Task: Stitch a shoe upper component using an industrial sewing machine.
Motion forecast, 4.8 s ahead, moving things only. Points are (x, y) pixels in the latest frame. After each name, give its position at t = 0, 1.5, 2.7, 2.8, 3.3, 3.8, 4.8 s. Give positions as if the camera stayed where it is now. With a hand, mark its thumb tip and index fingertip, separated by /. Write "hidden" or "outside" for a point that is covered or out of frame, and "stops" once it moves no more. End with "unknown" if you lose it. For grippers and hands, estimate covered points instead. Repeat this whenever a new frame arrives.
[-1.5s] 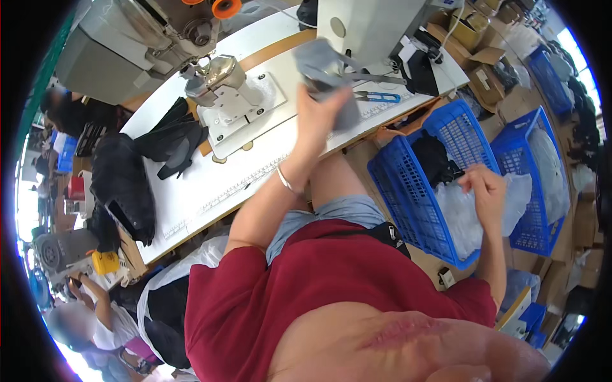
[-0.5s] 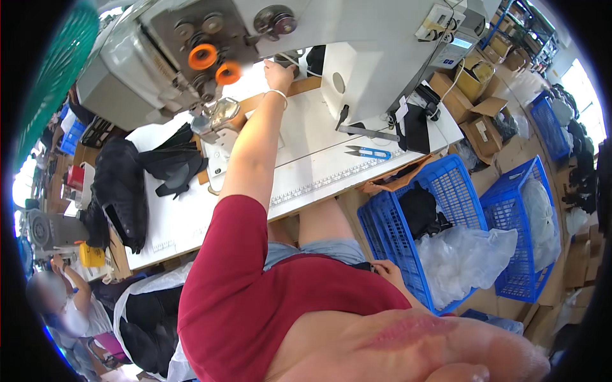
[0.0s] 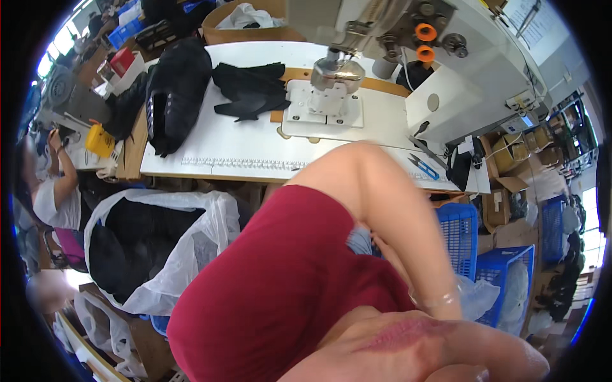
black curved shoe upper with textured heel: hidden (420, 240) (423, 159) (384, 142) (391, 130) (412, 150) (422, 153)
left hand: (449, 354)/(461, 346) (442, 359)/(436, 365) (425, 374)/(434, 366) outside/(424, 374) (418, 345)/(434, 329) unknown
right hand: (380, 245)/(375, 246) (403, 254)/(406, 245) (455, 163)/(447, 146) (415, 140)/(405, 126) (421, 138)/(409, 127) (436, 143)/(431, 129) (439, 153)/(434, 140)

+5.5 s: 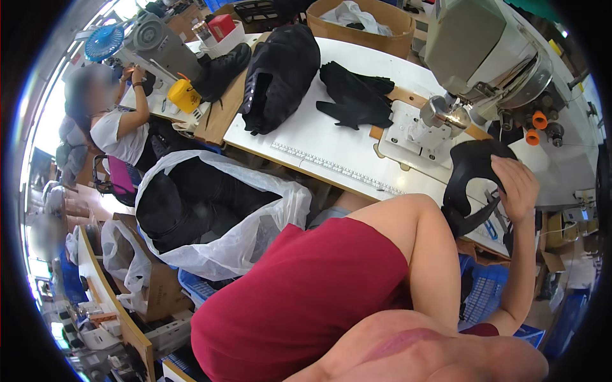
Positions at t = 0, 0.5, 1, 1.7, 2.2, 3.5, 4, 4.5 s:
black curved shoe upper with textured heel: (473, 174) (483, 182) (455, 141) (454, 132) (453, 133) (454, 130) stops
flat black winged leather piece: (352, 113) (352, 113) (357, 115) (397, 113) hidden (406, 105) (408, 106) (414, 108)
right hand: (497, 183)/(494, 162) (497, 191)/(495, 180) (461, 156)/(458, 141) (450, 152)/(445, 133) (447, 152)/(441, 133) (447, 147)/(444, 129) stops

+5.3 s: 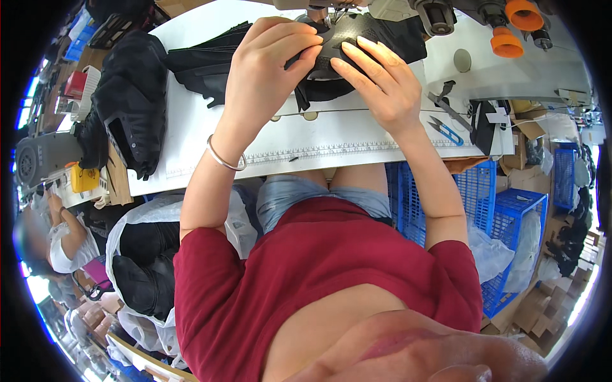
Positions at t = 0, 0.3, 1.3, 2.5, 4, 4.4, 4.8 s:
flat black winged leather piece: (282, 55) (282, 55) (279, 73) (308, 96) (317, 93) (314, 87) (311, 79)
left hand: (309, 50)/(312, 40) (309, 53)/(312, 44) (321, 46)/(319, 45) (310, 77)/(329, 56) (312, 78)/(328, 64) (311, 67)/(331, 53) (311, 60)/(330, 43)
right hand: (351, 76)/(336, 61) (352, 76)/(336, 61) (369, 58)/(354, 44) (351, 94)/(356, 48) (350, 88)/(356, 48) (352, 75)/(357, 38) (350, 67)/(354, 31)

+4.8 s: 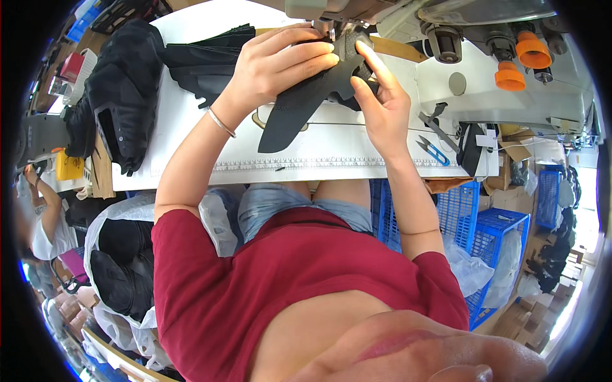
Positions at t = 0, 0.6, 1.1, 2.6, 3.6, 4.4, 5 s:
black curved shoe upper with textured heel: (352, 53) (352, 56) (351, 52) (351, 50) (356, 44) (358, 57) (360, 63)
flat black winged leather piece: (308, 90) (311, 83) (316, 64) (310, 49) (291, 56) (289, 37) (306, 36)
left hand: (309, 71)/(331, 56) (295, 81)/(328, 63) (328, 81)/(340, 62) (333, 74)/(336, 60) (332, 64)/(331, 56) (320, 65)/(322, 61) (317, 74)/(323, 63)
right hand: (347, 82)/(356, 46) (352, 76)/(358, 40) (349, 80)/(361, 49) (352, 73)/(356, 46) (373, 56)/(366, 45) (383, 56)/(343, 45) (382, 65)/(344, 52)

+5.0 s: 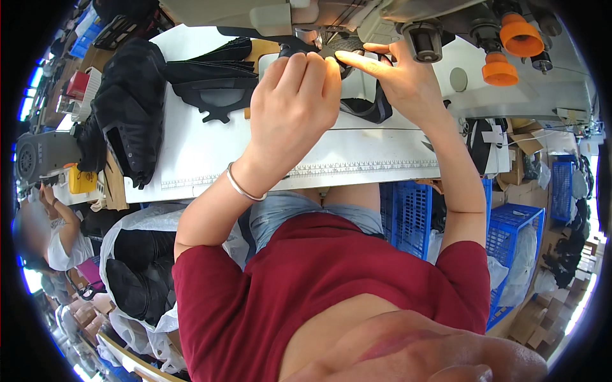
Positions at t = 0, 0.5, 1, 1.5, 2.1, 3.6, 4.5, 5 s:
black curved shoe upper with textured heel: (354, 67) (349, 71) (342, 72) (337, 70) (337, 70) (330, 76) (346, 89) (349, 89)
flat black winged leather piece: (295, 46) (293, 45) (298, 46) (296, 48) (289, 51) (263, 76) (279, 45) (283, 42)
left hand: (310, 83)/(314, 71) (308, 80)/(312, 67) (295, 74)/(309, 59) (286, 66)/(307, 56) (280, 60)/(309, 50) (273, 47)/(297, 39) (298, 76)/(313, 59) (301, 76)/(315, 60)
right hand: (378, 66)/(337, 57) (378, 83)/(350, 56) (373, 95)/(346, 63) (364, 101)/(342, 66) (359, 99)/(342, 64) (346, 94)/(343, 75) (367, 51)/(364, 38) (363, 49)/(369, 39)

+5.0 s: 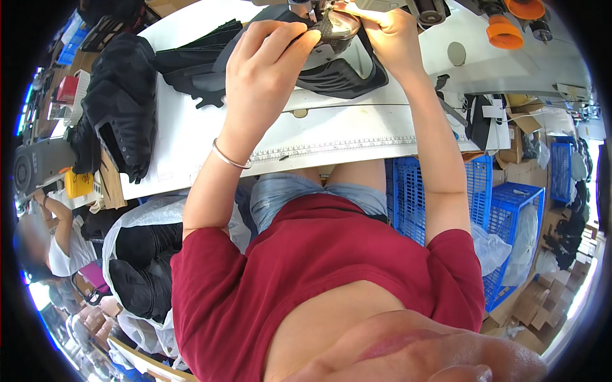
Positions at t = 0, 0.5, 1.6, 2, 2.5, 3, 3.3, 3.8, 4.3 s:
black curved shoe upper with textured heel: (344, 65) (344, 62) (331, 50) (344, 48) (343, 49) (341, 47) (345, 51) (349, 51) (354, 59)
flat black winged leather piece: (274, 19) (273, 18) (295, 68) (314, 67) (313, 69) (297, 62) (312, 70) (313, 68) (318, 67)
left hand: (295, 52)/(308, 35) (293, 48)/(308, 32) (275, 65)/(297, 42) (295, 70)/(313, 49) (295, 69)/(312, 49) (298, 56)/(308, 29) (307, 64)/(318, 46) (313, 64)/(324, 50) (314, 61)/(326, 45)
right hand: (356, 25)/(363, 15) (357, 22)/(362, 18) (321, 71)/(321, 40) (347, 57)/(338, 29) (346, 57)/(338, 29) (345, 58)/(338, 25) (348, 59)/(337, 26) (354, 59)/(336, 20) (357, 67)/(340, 28)

